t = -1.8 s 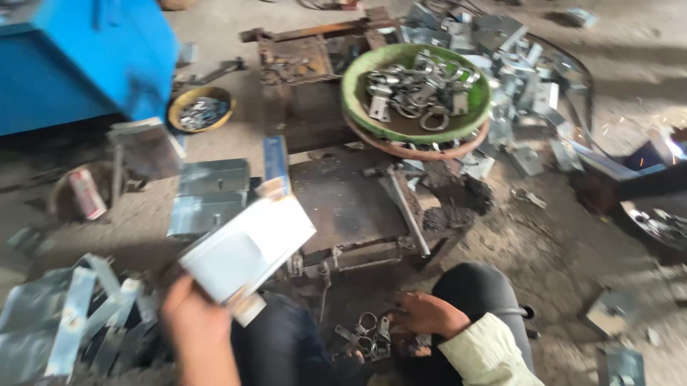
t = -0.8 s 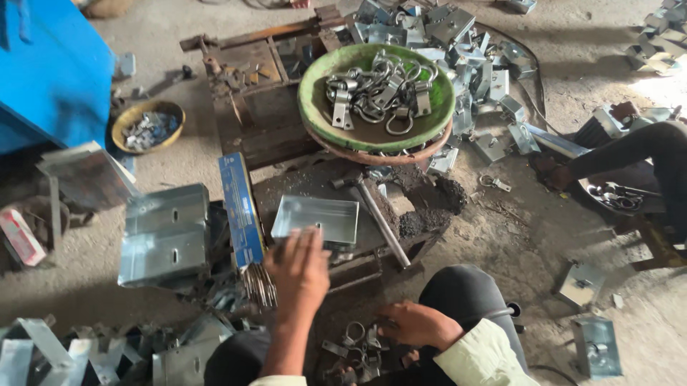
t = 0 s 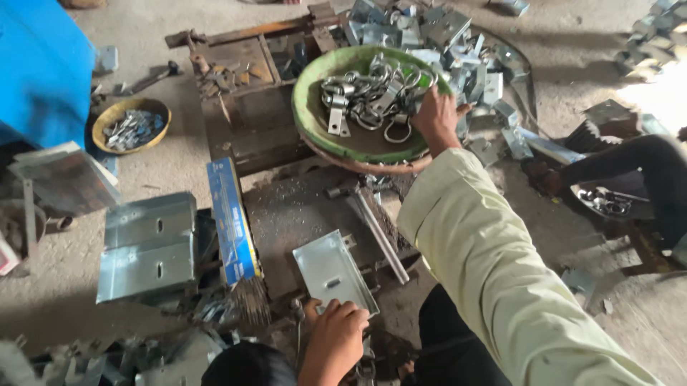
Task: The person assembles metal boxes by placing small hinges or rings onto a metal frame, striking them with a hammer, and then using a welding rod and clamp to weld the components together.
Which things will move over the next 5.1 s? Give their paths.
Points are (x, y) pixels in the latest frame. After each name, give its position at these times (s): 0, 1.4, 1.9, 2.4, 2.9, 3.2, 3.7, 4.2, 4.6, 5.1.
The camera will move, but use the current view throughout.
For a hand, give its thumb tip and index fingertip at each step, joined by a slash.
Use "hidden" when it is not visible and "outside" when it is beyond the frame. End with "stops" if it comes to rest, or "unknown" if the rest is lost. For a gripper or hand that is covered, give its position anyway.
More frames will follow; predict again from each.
galvanized metal box with tabs: (334, 276) (332, 293) (337, 292) (332, 286) (338, 295) (337, 291) (333, 281) stops
steel ring with hinge tab: (422, 99) (324, 339) (330, 343) (346, 347) (349, 368) (342, 355) (323, 356) (309, 359) (304, 360) (302, 363)
steel-handled hammer: (378, 229) (378, 229) (378, 229) (378, 229) (375, 229) (375, 221) (429, 264) (399, 288) (371, 309) (374, 325)
left hand: (359, 324)/(366, 315) (325, 305)/(332, 291) (341, 309)/(342, 294) (344, 321)/(350, 308) (372, 341)/(353, 306) (368, 340)/(353, 299) (359, 331)/(348, 301) (359, 332)/(349, 305) (361, 333)/(349, 305) (364, 333)/(350, 313)
right hand: (415, 115)/(433, 85) (349, 303)/(358, 292) (361, 310)/(360, 265) (358, 300)/(357, 261) (381, 264)/(385, 246) (388, 261)/(397, 247) (422, 343)/(428, 311) outside (382, 337)/(385, 315) (397, 363)/(382, 331)

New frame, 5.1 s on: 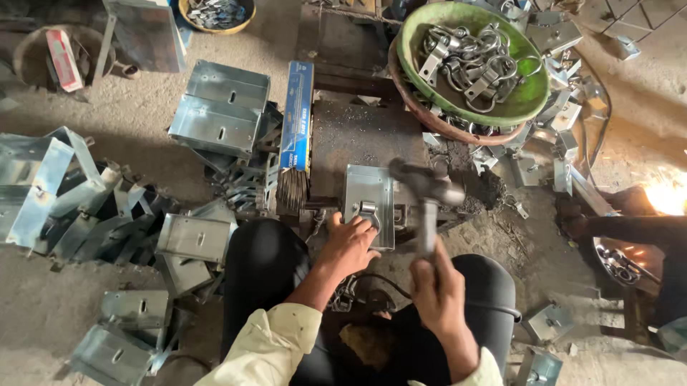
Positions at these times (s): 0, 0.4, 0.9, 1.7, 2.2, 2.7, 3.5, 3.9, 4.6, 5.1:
galvanized metal box with tabs: (369, 206) (368, 210) (357, 149) (361, 157) (361, 147) (370, 142) (376, 158) (371, 163) (373, 167) (375, 168)
steel ring with hinge tab: (367, 214) (368, 216) (364, 163) (373, 174) (374, 167) (381, 162) (375, 151) hidden hidden hidden
steel-handled hammer: (427, 214) (434, 207) (443, 217) (420, 183) (418, 177) (431, 174) (428, 191) stops
red and black welding electrode holder: (517, 317) (517, 317) (517, 317) (517, 317) (517, 317) (517, 317) (520, 329) (549, 276) (405, 193) (406, 185)
left hand: (379, 257)/(374, 237) (383, 254)/(373, 234) (358, 109)/(344, 119) (367, 117)/(354, 134) (370, 104)/(355, 121) (377, 98)/(361, 120) (368, 154)/(362, 139) (368, 153)/(372, 150) (373, 156)/(376, 150) (375, 159)/(378, 153)
right hand: (421, 260)/(418, 235) (425, 236)/(437, 214) (414, 247)/(438, 232) (408, 222)/(421, 205) (411, 219)/(419, 205) (419, 195)/(429, 182) (520, 318)/(487, 327) (580, 286)/(566, 267) (376, 213)/(405, 198) (371, 208)/(403, 190)

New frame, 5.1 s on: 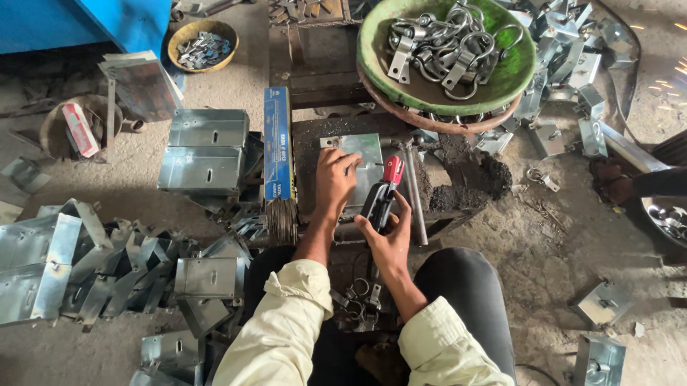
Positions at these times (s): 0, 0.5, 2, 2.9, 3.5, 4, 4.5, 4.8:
galvanized metal box with tabs: (360, 172) (360, 167) (356, 167) (364, 172) (369, 172) (355, 163) (361, 210) (375, 210)
steel ring with hinge tab: hidden hidden hidden hidden hidden hidden (355, 220) (372, 234)
red and black welding electrode holder: (383, 193) (382, 188) (379, 188) (542, 277) (530, 319) (546, 330) stops
left hand: (357, 163)/(359, 156) (355, 161)/(359, 154) (352, 164)/(357, 158) (360, 162)/(361, 157) (399, 214)/(340, 191) (374, 197)/(322, 187) (317, 246)/(373, 232) (320, 252)/(364, 234)
right hand: (358, 219)/(392, 192) (357, 218)/(391, 188) (355, 218)/(387, 188) (577, 295)/(553, 278) (530, 304)/(519, 315) (542, 300)/(544, 297) (388, 313)/(384, 280) (352, 299)/(360, 259)

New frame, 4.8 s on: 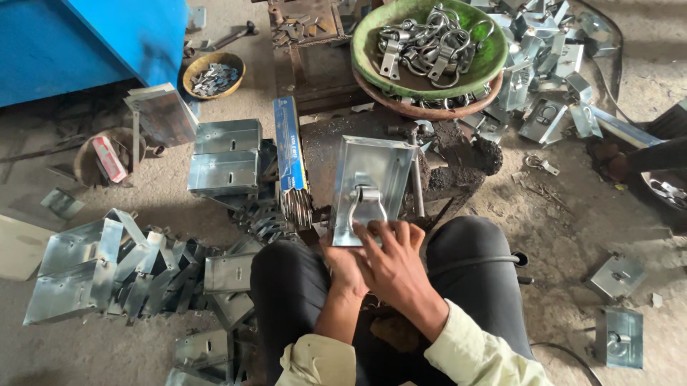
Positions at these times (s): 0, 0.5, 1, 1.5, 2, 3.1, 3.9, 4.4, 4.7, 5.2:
galvanized metal box with tabs: (370, 190) (372, 193) (372, 192) (368, 193) (381, 198) (355, 168) stops
steel ring with hinge tab: (367, 206) (371, 200) (369, 204) (369, 181) (378, 183) hidden hidden hidden hidden hidden
red and black welding electrode holder: (522, 266) (522, 266) (522, 266) (522, 266) (522, 266) (446, 164) (366, 193) (369, 186) stops
left hand: (325, 230)/(363, 213) (335, 236)/(377, 209) (338, 231)/(380, 213) (330, 228)/(382, 214) (347, 230)/(391, 221) (316, 200)/(300, 184) (284, 207)/(277, 197) stops
right hand: (353, 257)/(355, 221) (378, 239)/(365, 212) (364, 240)/(357, 222) (538, 180)/(553, 172) (460, 198)/(457, 178) (457, 173)/(449, 160) (347, 218)/(372, 183) (347, 220)/(374, 185) (351, 216)/(375, 182) (354, 216)/(375, 182)

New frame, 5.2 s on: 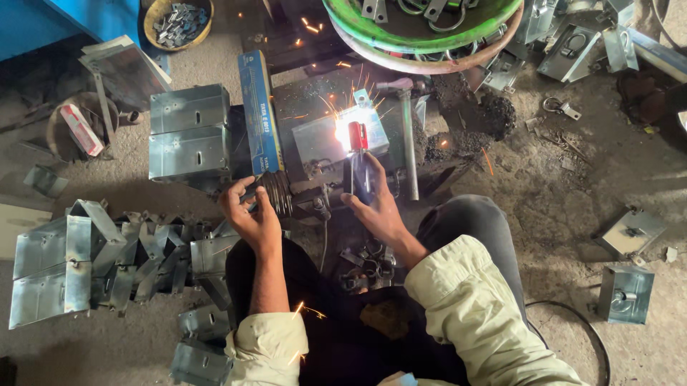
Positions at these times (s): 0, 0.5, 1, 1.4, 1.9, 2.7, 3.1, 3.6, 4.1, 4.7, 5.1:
galvanized metal box with tabs: (337, 139) (337, 139) (337, 139) (337, 139) (337, 139) (337, 139) (337, 139) (337, 139) (337, 139) (355, 134) (347, 127)
red and black welding electrode holder: (359, 161) (356, 161) (336, 169) (337, 168) (337, 171) (346, 162) (347, 162) (354, 165) (495, 131) (578, 229) (574, 239)
left hand: (261, 188)/(250, 180) (260, 189)/(251, 180) (258, 190)/(247, 182) (255, 192)/(246, 185) (254, 193)/(244, 185) (256, 191)/(246, 184) (256, 191)/(245, 184) (253, 193)/(244, 186) (273, 190)/(252, 174) (344, 173)/(308, 122) (343, 159)/(302, 121)
right hand: (343, 195)/(368, 152) (342, 197)/(370, 153) (364, 203)/(351, 172) (364, 192)/(351, 170) (365, 190)/(353, 170) (366, 195)/(357, 170) (367, 197)/(358, 170) (368, 196)/(356, 171) (517, 156)/(499, 131) (591, 219)/(566, 219) (597, 219)/(580, 243)

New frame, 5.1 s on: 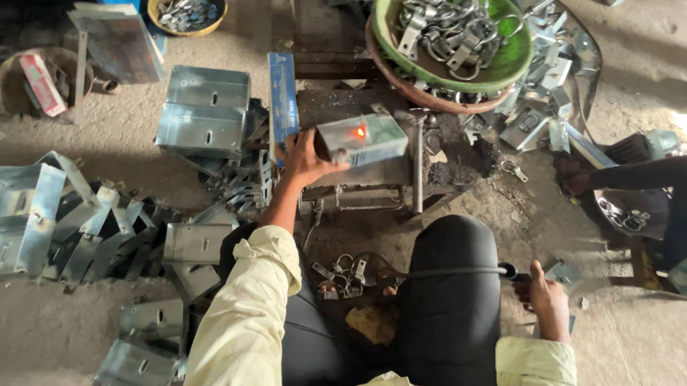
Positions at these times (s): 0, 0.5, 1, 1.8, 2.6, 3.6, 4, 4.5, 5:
galvanized metal box with tabs: (362, 140) (429, 160) (549, 326) hidden hidden hidden hidden hidden hidden
red and black welding electrode holder: (517, 278) (511, 282) (511, 282) (511, 282) (513, 259) (386, 178) (390, 177) (384, 177) (379, 188)
thin welding rod: hidden hidden hidden hidden hidden (278, 171) (287, 211) (315, 312) (346, 288)
left hand: (346, 169)/(313, 127) (413, 185)/(413, 192) (490, 276)/(498, 258) (200, 233)/(192, 218) (292, 179)/(287, 180) (285, 188)/(282, 185) (288, 245)/(290, 234) (345, 322)/(346, 320) (361, 265)/(367, 272)
right hand: (538, 262)/(522, 282) (443, 234)/(454, 212) (553, 327)/(551, 324) (609, 171)/(611, 154) (523, 248)/(499, 246) (364, 205)/(373, 187) (371, 202)/(378, 185) (372, 200)/(377, 189) (375, 208)/(381, 180)

